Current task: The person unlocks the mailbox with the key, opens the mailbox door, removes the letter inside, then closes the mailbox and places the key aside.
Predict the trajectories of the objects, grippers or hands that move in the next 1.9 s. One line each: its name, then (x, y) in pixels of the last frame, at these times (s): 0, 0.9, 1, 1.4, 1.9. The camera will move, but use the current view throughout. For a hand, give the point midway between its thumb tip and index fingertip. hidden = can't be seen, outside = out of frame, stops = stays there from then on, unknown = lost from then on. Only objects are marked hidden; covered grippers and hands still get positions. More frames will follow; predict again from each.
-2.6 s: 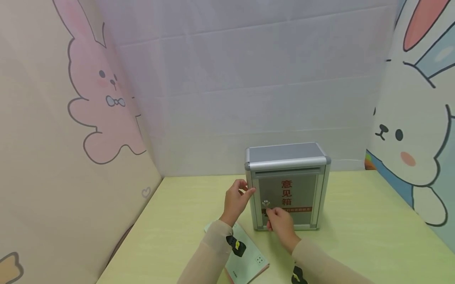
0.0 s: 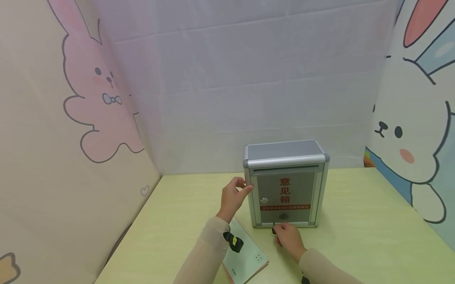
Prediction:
small key with black head: (274, 230) (275, 236) (275, 236) (274, 240) (275, 242)
right hand: (275, 231) (276, 238) (276, 239) (276, 243) (277, 244)

